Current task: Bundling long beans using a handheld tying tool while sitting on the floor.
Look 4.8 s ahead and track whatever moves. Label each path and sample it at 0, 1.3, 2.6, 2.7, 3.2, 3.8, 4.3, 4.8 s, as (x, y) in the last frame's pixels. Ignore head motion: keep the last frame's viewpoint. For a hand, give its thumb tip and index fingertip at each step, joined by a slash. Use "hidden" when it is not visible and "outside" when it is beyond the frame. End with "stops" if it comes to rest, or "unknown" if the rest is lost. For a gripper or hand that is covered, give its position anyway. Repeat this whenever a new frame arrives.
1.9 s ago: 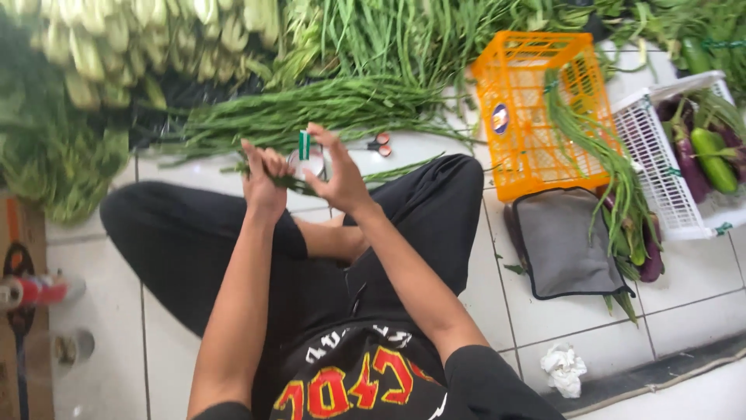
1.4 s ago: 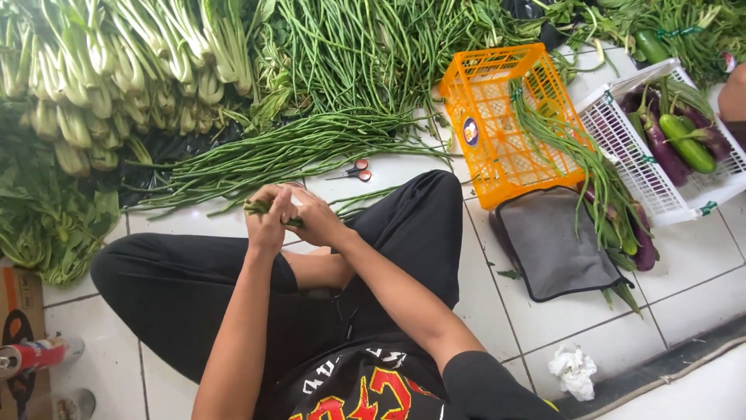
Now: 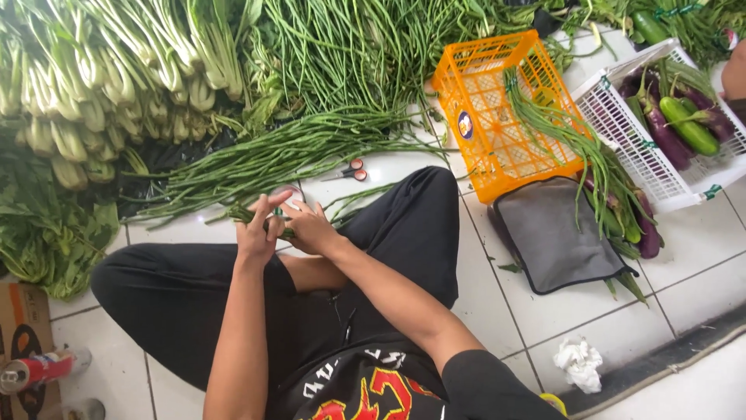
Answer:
small bunch of long beans: (280, 229) (266, 229) (262, 226) stops
green printed tape strip: (280, 213) (271, 193) (250, 215) (251, 215) (245, 215) (261, 215) (248, 218) (246, 217)
left hand: (258, 197)/(277, 208) (204, 212)/(239, 218) (209, 213)/(244, 207) (210, 214)/(245, 208) (212, 211)/(248, 197) (204, 213)/(233, 196) (202, 215)/(232, 199) (204, 213)/(234, 194)
right hand: (286, 238)/(287, 235) (280, 202)/(281, 184) (247, 230)/(256, 203) (246, 231)/(255, 202) (249, 233)/(254, 200) (265, 215)/(270, 189) (251, 224)/(256, 194) (245, 229)/(247, 201)

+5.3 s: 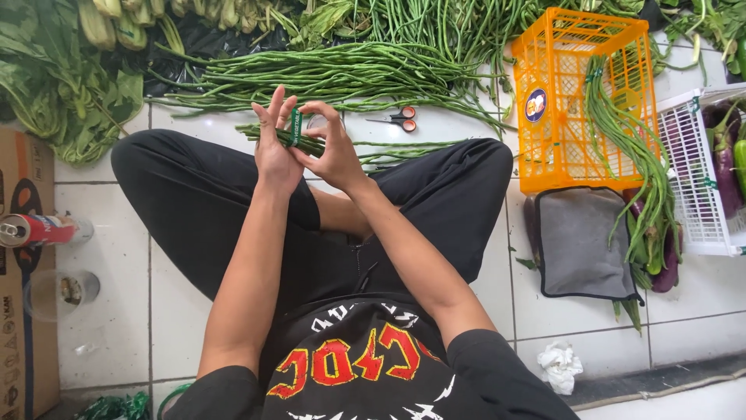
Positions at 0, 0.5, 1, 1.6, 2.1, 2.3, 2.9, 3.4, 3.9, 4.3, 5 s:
small bunch of long beans: (305, 144) (309, 146) (311, 147) (309, 147) (304, 144) (307, 141) (322, 132) (322, 131) (326, 128) (329, 126) (328, 123)
green printed tape strip: (296, 127) (301, 135) (300, 138) (299, 139) (298, 140) (304, 139) (327, 137) (329, 138) (332, 136) stops
left hand: (251, 108)/(281, 87) (285, 114)/(309, 124) (283, 111)/(304, 128) (283, 109)/(307, 126) (281, 107)/(306, 124) (294, 112)/(307, 128) (322, 145)/(318, 136) (322, 140)/(316, 137) (325, 136)/(317, 136) stops
right hand: (290, 148)/(308, 102) (296, 151)/(313, 105) (296, 152)/(312, 98) (293, 154)/(300, 136) (295, 152)/(304, 154) (306, 149)/(314, 157) (328, 140)/(329, 160) (326, 141)/(329, 159) (328, 137)/(329, 159) (329, 137)/(323, 154) (328, 133)/(327, 149)

